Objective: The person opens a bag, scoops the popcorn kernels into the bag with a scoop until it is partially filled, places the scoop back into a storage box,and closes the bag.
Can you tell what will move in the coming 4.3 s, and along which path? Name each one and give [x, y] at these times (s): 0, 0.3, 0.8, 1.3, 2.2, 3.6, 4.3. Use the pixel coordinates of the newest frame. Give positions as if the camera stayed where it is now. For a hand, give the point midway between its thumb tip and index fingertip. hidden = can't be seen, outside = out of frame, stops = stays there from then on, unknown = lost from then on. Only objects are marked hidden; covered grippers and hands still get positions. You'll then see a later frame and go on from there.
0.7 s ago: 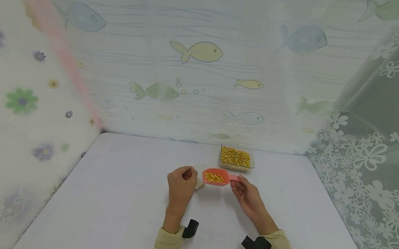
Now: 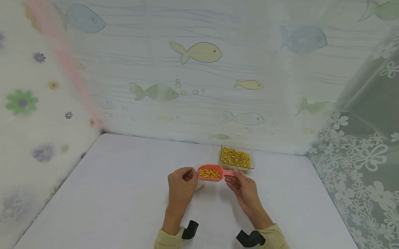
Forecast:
pink plastic scoop: [214, 173] [213, 172] [211, 170] [210, 170] [210, 172] [250, 157] [250, 154]
right hand: [231, 172] [229, 168] [225, 165] [221, 164] [220, 167] [265, 158] [259, 153]

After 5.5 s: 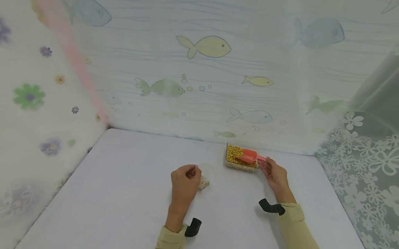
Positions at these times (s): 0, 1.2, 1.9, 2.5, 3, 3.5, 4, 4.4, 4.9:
pink plastic scoop: [250, 156] [256, 153] [253, 155] [241, 163] [225, 174] [218, 172] [216, 170] stops
right hand: [264, 158] [269, 161] [267, 161] [257, 165] [241, 173] [235, 171] [233, 168] [231, 166] [227, 164]

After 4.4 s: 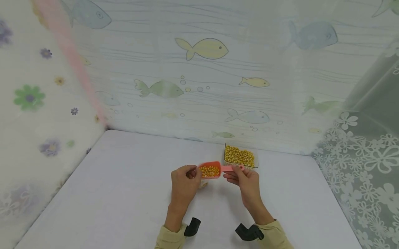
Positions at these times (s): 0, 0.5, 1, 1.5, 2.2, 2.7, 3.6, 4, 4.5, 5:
pink plastic scoop: [214, 169] [214, 169] [215, 169] [220, 171] [239, 170] [255, 160] [253, 152] [249, 154] [247, 157] [246, 157]
right hand: [229, 166] [225, 164] [227, 164] [233, 166] [256, 168] [271, 162] [263, 150] [258, 151] [258, 156] [259, 159]

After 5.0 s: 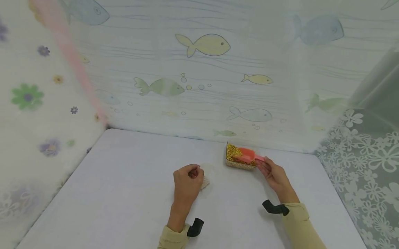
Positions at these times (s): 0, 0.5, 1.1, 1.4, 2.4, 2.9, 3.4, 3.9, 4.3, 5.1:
pink plastic scoop: [248, 156] [252, 152] [254, 152] [254, 151] [238, 168] [225, 172] [220, 171] stops
right hand: [262, 158] [266, 157] [269, 159] [269, 159] [255, 171] [242, 173] [237, 170] [235, 166] [230, 166] [234, 167]

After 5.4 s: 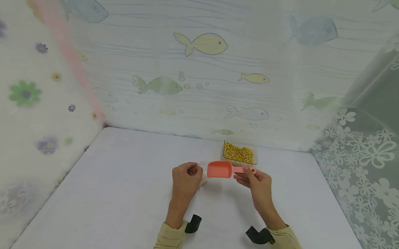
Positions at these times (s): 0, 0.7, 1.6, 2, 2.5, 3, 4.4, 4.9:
pink plastic scoop: [224, 169] [247, 164] [252, 154] [247, 155] [245, 156] [245, 155] [250, 151] [248, 155]
right hand: [241, 168] [263, 165] [261, 151] [257, 153] [255, 156] [258, 157] [264, 158] [262, 161]

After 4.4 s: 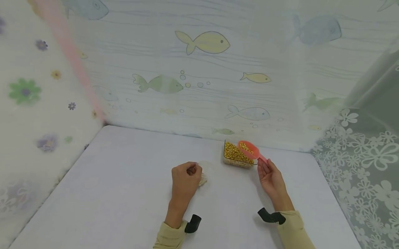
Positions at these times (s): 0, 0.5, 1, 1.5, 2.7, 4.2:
pink plastic scoop: [251, 151] [248, 155] [243, 159] [233, 167] [217, 168] [214, 167]
right hand: [265, 159] [263, 162] [259, 166] [250, 171] [233, 169] [223, 163]

